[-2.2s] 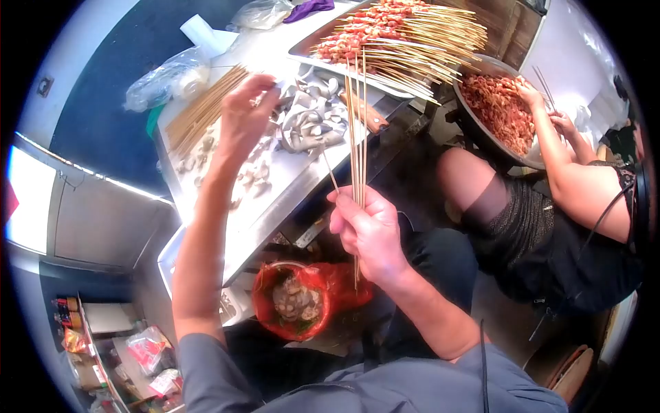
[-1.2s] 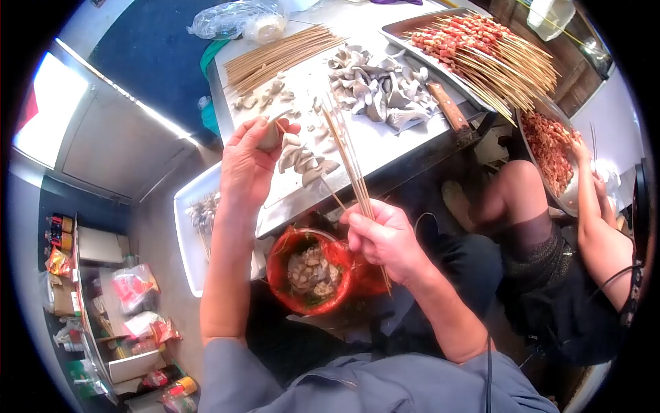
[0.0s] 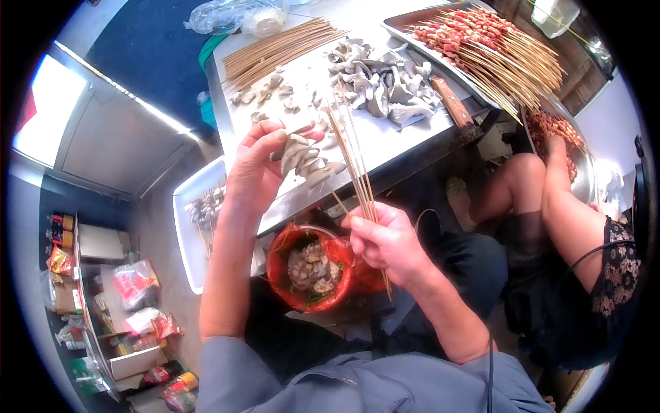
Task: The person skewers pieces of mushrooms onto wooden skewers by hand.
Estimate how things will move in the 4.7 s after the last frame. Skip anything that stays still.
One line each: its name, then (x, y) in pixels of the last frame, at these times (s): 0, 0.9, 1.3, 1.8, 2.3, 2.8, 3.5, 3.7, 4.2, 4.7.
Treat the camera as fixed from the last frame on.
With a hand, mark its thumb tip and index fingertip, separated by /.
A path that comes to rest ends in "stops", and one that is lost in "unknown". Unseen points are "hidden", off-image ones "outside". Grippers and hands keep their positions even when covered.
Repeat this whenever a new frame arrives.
bunch of bare wooden skewers: (361, 186) (361, 159) (296, 168) (271, 196) (261, 203) (266, 202) (275, 198) (274, 198) (280, 197) (290, 192)
wooden skewer with oyster mushrooms: (316, 167) (321, 178) (283, 183) (188, 188) (194, 187) (205, 186) (202, 185) (197, 186) (201, 181) (234, 181)
single wooden skewer: hidden hidden hidden (254, 192) (248, 207) (251, 205) (246, 210) (241, 208) (241, 204) (266, 211)
grey oyster mushroom piece: (290, 147) (301, 156) (272, 165) (169, 167) (180, 169) (189, 167) (187, 168) (183, 167) (185, 162) (214, 162)
left hand: (281, 131)/(285, 130) (293, 160)/(282, 137) (283, 185)/(291, 173) (174, 180)/(175, 163) (188, 182)/(188, 166) (199, 178)/(201, 167) (196, 179)/(198, 167) (190, 177)/(191, 166) (193, 176)/(194, 162) (228, 183)/(229, 166)
right hand: (356, 219)/(350, 225) (351, 200)/(341, 211) (315, 214)/(307, 208) (294, 224)/(298, 232) (287, 238)/(284, 239) (285, 240)/(282, 242) (289, 235)/(288, 232) (290, 238)/(290, 236) (295, 237)/(295, 235) (300, 235)/(299, 236)

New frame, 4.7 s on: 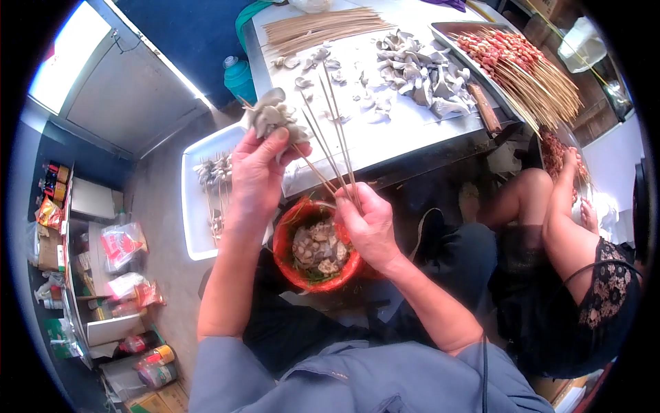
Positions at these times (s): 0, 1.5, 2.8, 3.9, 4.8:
bunch of bare wooden skewers: (337, 155) (347, 151) (335, 146) (298, 170) (287, 169)
wooden skewer with oyster mushrooms: (284, 132) (305, 144) (329, 163) (249, 170) (212, 217)
single wooden skewer: (312, 168) (332, 169) hidden (282, 189) hidden
grey oyster mushroom piece: (268, 107) (291, 115) hidden hidden hidden
left hand: (280, 131)/(283, 115) (273, 125)/(278, 118) (305, 138)/(309, 131) (213, 194)/(204, 161) (203, 220)/(203, 213)
right hand: (340, 200)/(338, 201) (353, 196)/(351, 194) (351, 188)/(350, 181) (314, 209)/(313, 218) (317, 204)/(325, 214)

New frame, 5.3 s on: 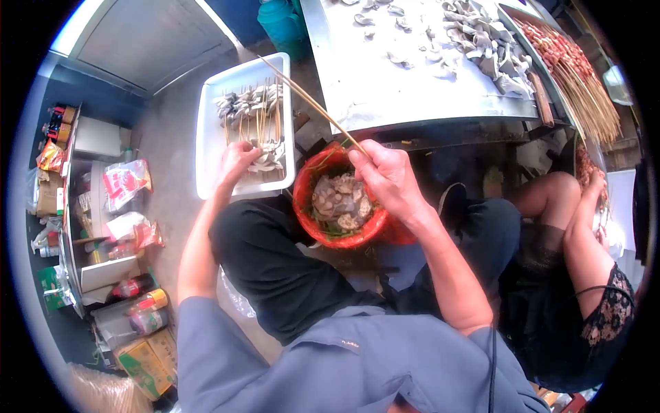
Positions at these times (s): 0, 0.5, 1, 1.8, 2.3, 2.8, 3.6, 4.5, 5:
bunch of bare wooden skewers: (320, 110) (338, 114) (358, 129) (503, 110) (529, 111) (498, 99) (506, 99) (554, 127) (485, 109)
wooden skewer with oyster mushrooms: (258, 157) (262, 152) (311, 166) hidden hidden hidden hidden hidden hidden
wooden skewer with oyster mushrooms: hidden hidden hidden hidden (521, 92) (473, 89) (484, 90) (535, 111) (459, 93)
grey oyster mushroom piece: hidden hidden hidden hidden (487, 50) (436, 55) (451, 50) (511, 55) (439, 31)
left hand: (259, 152)/(256, 154) (269, 160)/(269, 161) (331, 105)/(342, 105) (476, 44)/(472, 40) (493, 62)/(487, 55) (434, 44)/(432, 36) (452, 48)/(454, 38) (514, 61)/(511, 56) (424, 28)/(425, 31)
right hand: (354, 155)/(364, 164) (362, 150)/(358, 166) (378, 159)/(372, 169) (499, 138)/(500, 138) (516, 141)/(518, 151) (487, 141)/(480, 148) (494, 142)/(486, 145) (534, 152)/(526, 154) (477, 152)/(470, 157)

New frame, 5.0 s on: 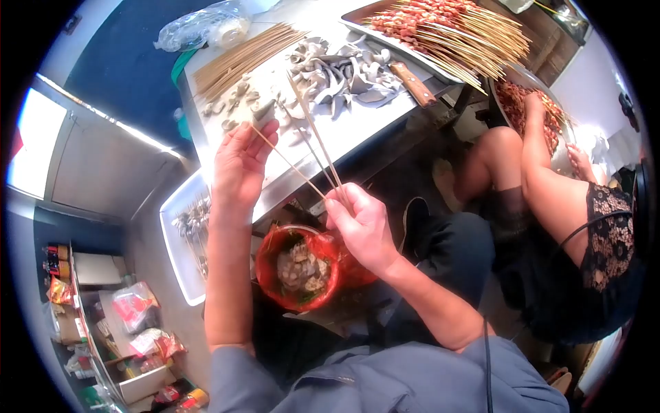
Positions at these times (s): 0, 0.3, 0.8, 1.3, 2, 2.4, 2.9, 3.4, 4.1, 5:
bunch of bare wooden skewers: (323, 157) (319, 157) (320, 155) (353, 139) (362, 135) (327, 155) (317, 158) (314, 160) (315, 156) (384, 125)
wooden skewer with oyster mushrooms: (290, 163) (285, 164) (286, 163) (322, 150) (329, 138) (298, 164) (291, 170) (287, 171) (290, 171) (348, 125)
grey oyster mushroom piece: (260, 114) (242, 112) (245, 110) (307, 141) (318, 132) (294, 162) (289, 167) (287, 168) (289, 168) (341, 123)
grey oyster mushroom piece: hidden hidden hidden hidden (285, 111) (258, 136) (250, 141) (243, 141) hidden (340, 111)
left hand: (245, 124)/(250, 122) (230, 127)/(235, 125) (228, 126)/(230, 125) (285, 128)/(292, 129) (283, 105)/(281, 106) (248, 130)/(246, 126) (239, 136)/(240, 128) (231, 134)/(228, 127) unknown
right hand: (332, 200)/(331, 207) (328, 200)/(328, 205) (330, 200)/(327, 206) (350, 185)/(346, 187) (356, 179)/(352, 184) (334, 199)/(332, 207) (328, 203)/(327, 210) (328, 204)/(326, 209) (330, 202)/(330, 207) (370, 169)/(365, 175)

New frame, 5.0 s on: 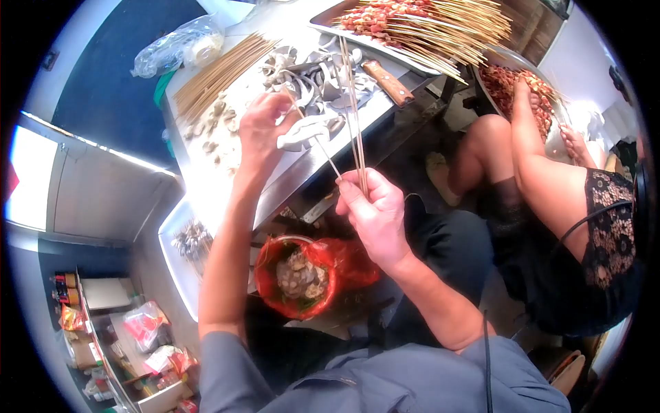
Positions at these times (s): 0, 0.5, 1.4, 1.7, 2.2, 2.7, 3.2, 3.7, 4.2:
bunch of bare wooden skewers: (355, 134) (342, 142) (304, 168) (305, 167) (322, 157) (346, 134) (344, 138) (336, 147) (310, 165)
wooden skewer with oyster mushrooms: (317, 139) (304, 147) (275, 180) (276, 181) (288, 165) (304, 140) (303, 142) (293, 151) (275, 173)
grey oyster mushroom piece: (309, 138) (299, 148) (270, 184) (270, 186) (282, 173) (299, 150) (298, 151) (290, 161) (271, 183)
grey oyster mushroom piece: (306, 126) (295, 139) (268, 170) (268, 173) (279, 163) (297, 139) (296, 140) hidden hidden
grey oyster mushroom piece: hidden (266, 114) (226, 149) (227, 149) (266, 153) (291, 128) (290, 131) (283, 139) (263, 165)
grey oyster mushroom piece: hidden hidden hidden hidden hidden hidden hidden (258, 119) (238, 143)
left hand: (292, 111)/(290, 103) (259, 118)/(261, 114) (214, 148)/(229, 137) (214, 147)/(232, 142) (248, 142)/(263, 135) (287, 113)/(287, 103) (285, 117)/(299, 100) (247, 116)/(252, 112) (224, 138)/(237, 125)
right hand: (343, 183)/(340, 188) (337, 190)/(332, 197) (315, 212)/(315, 218) (316, 213)/(316, 218) (327, 204)/(324, 208) (339, 188)/(334, 194) (339, 190)/(334, 196) (333, 197)/(328, 202) (316, 213)/(314, 218)

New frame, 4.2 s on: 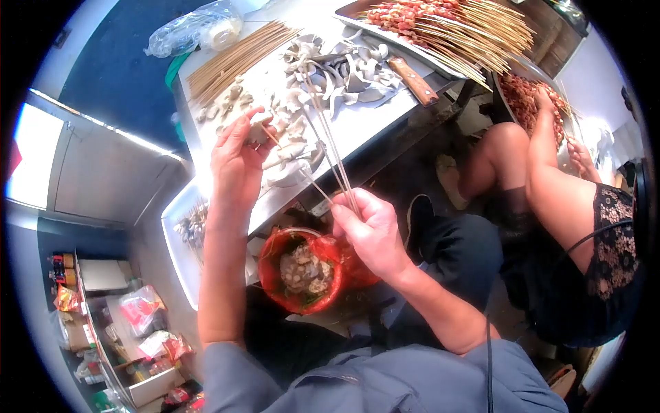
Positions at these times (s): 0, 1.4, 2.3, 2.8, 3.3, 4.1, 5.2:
bunch of bare wooden skewers: (334, 157) (369, 136) (340, 152) (340, 153) (344, 151) (382, 130) (365, 137)
wooden skewer with oyster mushrooms: (296, 162) (327, 135) (304, 157) (305, 160) (308, 159) (340, 134) (325, 142)
grey oyster mushroom piece: (292, 172) (323, 147) (300, 169) (300, 171) (304, 170) (336, 146) (321, 155)
grey oyster mushroom piece: (285, 153) (318, 126) hidden hidden hidden hidden hidden
grey oyster mushroom piece: (258, 128) (314, 117) (292, 146) (291, 150) (294, 149) hidden hidden
grey oyster mushroom piece: hidden hidden (276, 122) (272, 120) (286, 126) (330, 106) (315, 120)
left hand: (244, 121)/(258, 109) (308, 96)/(311, 87) (260, 125)/(261, 117) (255, 123)/(257, 116) (264, 129)/(263, 126) (335, 84)/(328, 78) (282, 106)/(278, 99)
right hand: (337, 206)/(333, 212) (360, 188)/(355, 193) (342, 202)/(338, 207) (343, 203)/(339, 207) (346, 203)/(342, 207) (371, 183)/(364, 189) (358, 191)/(352, 196)

